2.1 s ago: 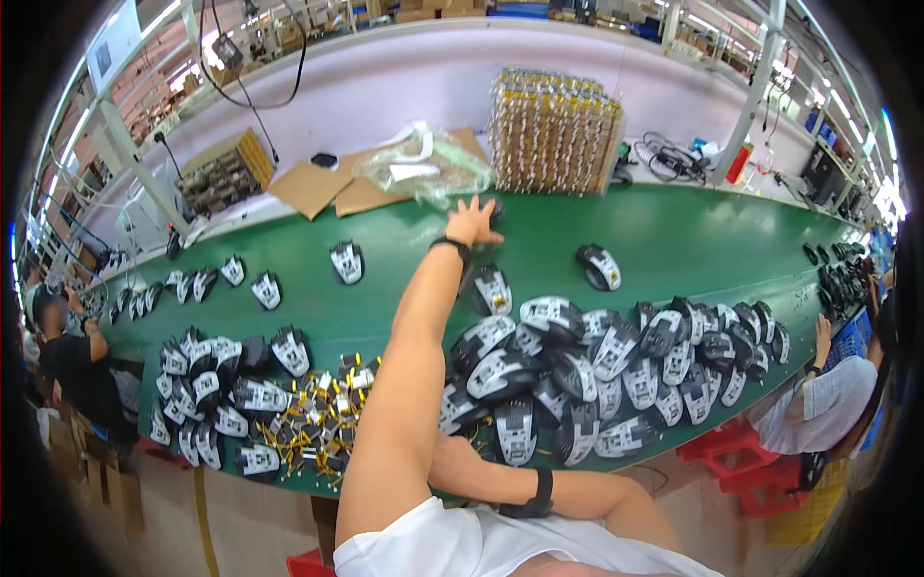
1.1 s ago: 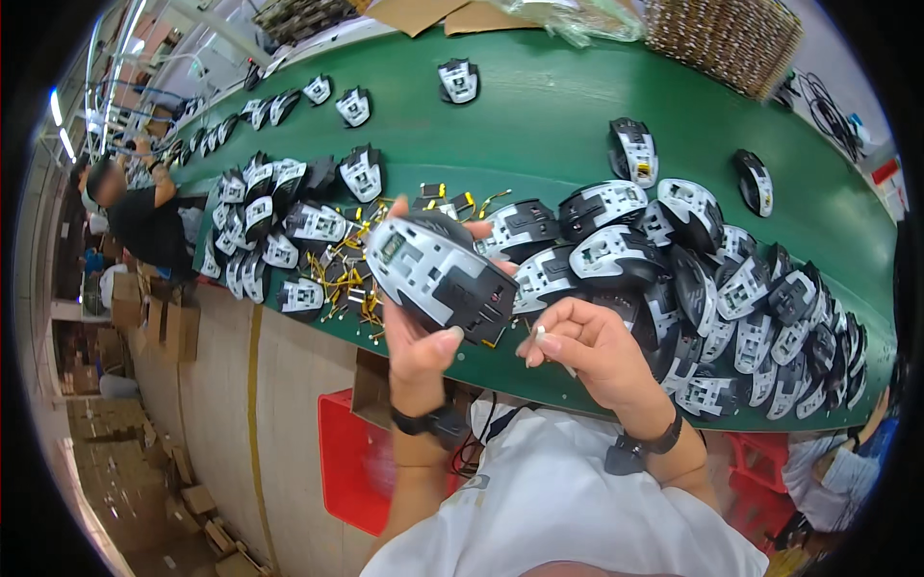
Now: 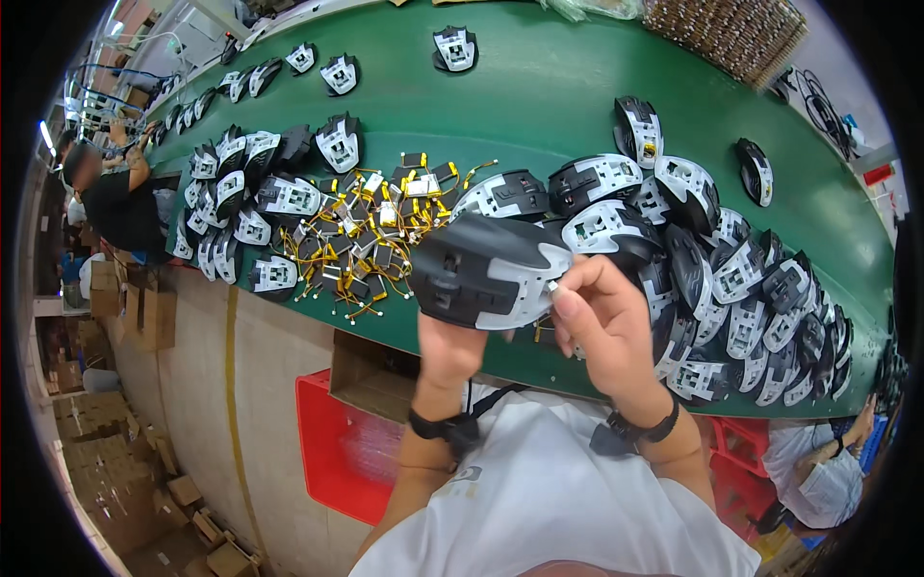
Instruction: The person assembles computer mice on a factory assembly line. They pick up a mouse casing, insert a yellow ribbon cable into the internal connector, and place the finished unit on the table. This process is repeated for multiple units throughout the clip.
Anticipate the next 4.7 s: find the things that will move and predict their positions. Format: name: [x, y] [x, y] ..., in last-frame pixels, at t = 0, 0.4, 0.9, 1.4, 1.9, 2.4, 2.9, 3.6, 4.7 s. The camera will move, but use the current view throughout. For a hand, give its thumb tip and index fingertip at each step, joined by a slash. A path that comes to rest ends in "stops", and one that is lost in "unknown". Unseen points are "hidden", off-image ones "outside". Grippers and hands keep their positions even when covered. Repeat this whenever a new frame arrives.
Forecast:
black and silver mouse casing: [491, 271] [456, 273] [493, 273] [497, 265] [492, 261] [487, 255] [479, 274] [468, 253] [477, 260]
small battery with yellow cable: [564, 320] [554, 337] hidden hidden hidden [579, 328] [583, 320] [589, 309] [535, 296]
left hand: [442, 318]/[459, 251] [390, 280]/[454, 205] [438, 256]/[514, 225] [453, 240]/[520, 221] [442, 238]/[515, 218] [408, 261]/[508, 194] [411, 294]/[457, 193] [408, 267]/[461, 196] [423, 305]/[454, 201]
right hand: [558, 302]/[555, 297] [553, 341]/[557, 328] [568, 347]/[549, 323] [574, 323]/[552, 313] [567, 331]/[554, 306] [562, 343]/[568, 301] [529, 328]/[524, 339] [572, 327]/[566, 289] [545, 309]/[544, 292]

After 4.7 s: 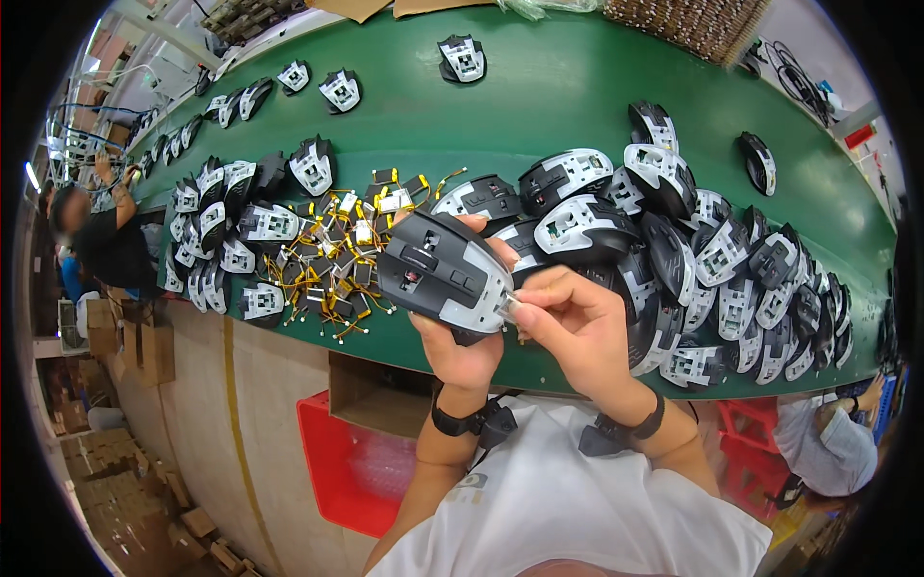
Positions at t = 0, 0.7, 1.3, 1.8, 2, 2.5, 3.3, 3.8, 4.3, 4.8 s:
black and silver mouse casing: [445, 274] [448, 267] [477, 273] [467, 272] [469, 270] [455, 267] [468, 269] [453, 256] [504, 91] [584, 115]
black and silver mouse casing: [462, 59] [462, 59] [462, 59] [462, 59] [462, 59] [462, 59] [462, 59] [462, 59] [504, 67] [523, 71]
small battery with yellow cable: [510, 303] [499, 318] [511, 320] [501, 310] [500, 304] [496, 292] [508, 300] [489, 296] [502, 121] [593, 129]
left hand: [395, 323]/[419, 218] [389, 279]/[446, 214] [415, 270]/[484, 224] [406, 271]/[478, 226] [410, 272]/[468, 222] [400, 276]/[449, 222] [412, 268]/[477, 222] [395, 261]/[458, 209] [498, 62]/[520, 84] [545, 54]/[496, 51]
right hand: [521, 315]/[519, 298] [510, 340]/[515, 303] [523, 338]/[525, 323] [527, 343]/[519, 318] [531, 322]/[528, 305] [518, 339]/[502, 313] [539, 343]/[513, 322] [547, 334]/[520, 307] [602, 319]/[594, 285] [587, 378]/[585, 355]

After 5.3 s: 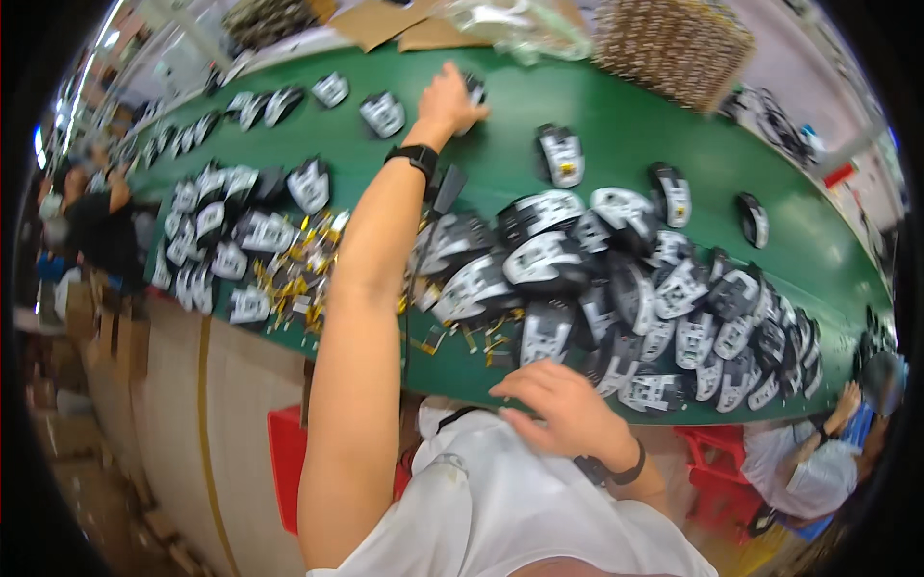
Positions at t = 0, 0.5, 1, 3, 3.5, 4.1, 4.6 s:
black and silver mouse casing: [471, 95] [278, 327] [313, 336] [427, 324] [424, 320] [411, 314] [415, 317]
small battery with yellow cable: hidden [427, 344] hidden hidden hidden [516, 356] [521, 342]
left hand: [483, 111]/[447, 73] [246, 340]/[287, 288] [284, 355]/[307, 304] [392, 303]/[443, 276] [384, 303]/[437, 270] [371, 343]/[407, 249] [372, 355]/[399, 249]
right hand: [512, 413]/[505, 393] [436, 359]/[430, 344] [402, 343]/[410, 332] [471, 371]/[468, 357] [477, 364]/[472, 351] [490, 361]/[494, 344] [469, 370]/[472, 385]

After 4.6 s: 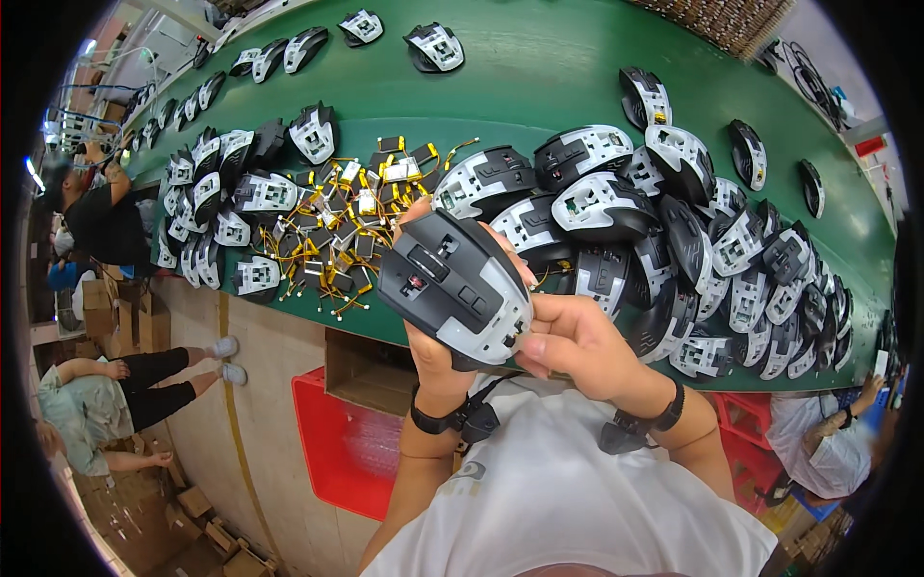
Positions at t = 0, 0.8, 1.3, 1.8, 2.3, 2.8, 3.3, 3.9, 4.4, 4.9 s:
black and silver mouse casing: [455, 288] [465, 269] [460, 254] [458, 255] [484, 261] [492, 262] [472, 259] [477, 252] [468, 251] [470, 257]
small battery with yellow cable: [575, 304] [582, 277] [548, 288] [499, 305] [511, 308] [527, 301] [514, 285] [523, 281] [509, 274] [516, 283]
left hand: [397, 340]/[420, 196] [389, 294]/[435, 193] [389, 250]/[457, 195] [386, 246]/[454, 186] [416, 240]/[492, 193] [427, 251]/[500, 210] [406, 257]/[483, 209] [407, 254]/[485, 204] [401, 249]/[473, 200] [398, 264]/[470, 205]
right hand: [514, 340]/[518, 356] [574, 301]/[566, 257] [532, 310]/[553, 280] [510, 335]/[514, 310] [524, 336]/[526, 317] [545, 315]/[553, 293] [531, 320]/[527, 294] [552, 317]/[536, 291] [547, 323]/[520, 288] [548, 323]/[528, 292]

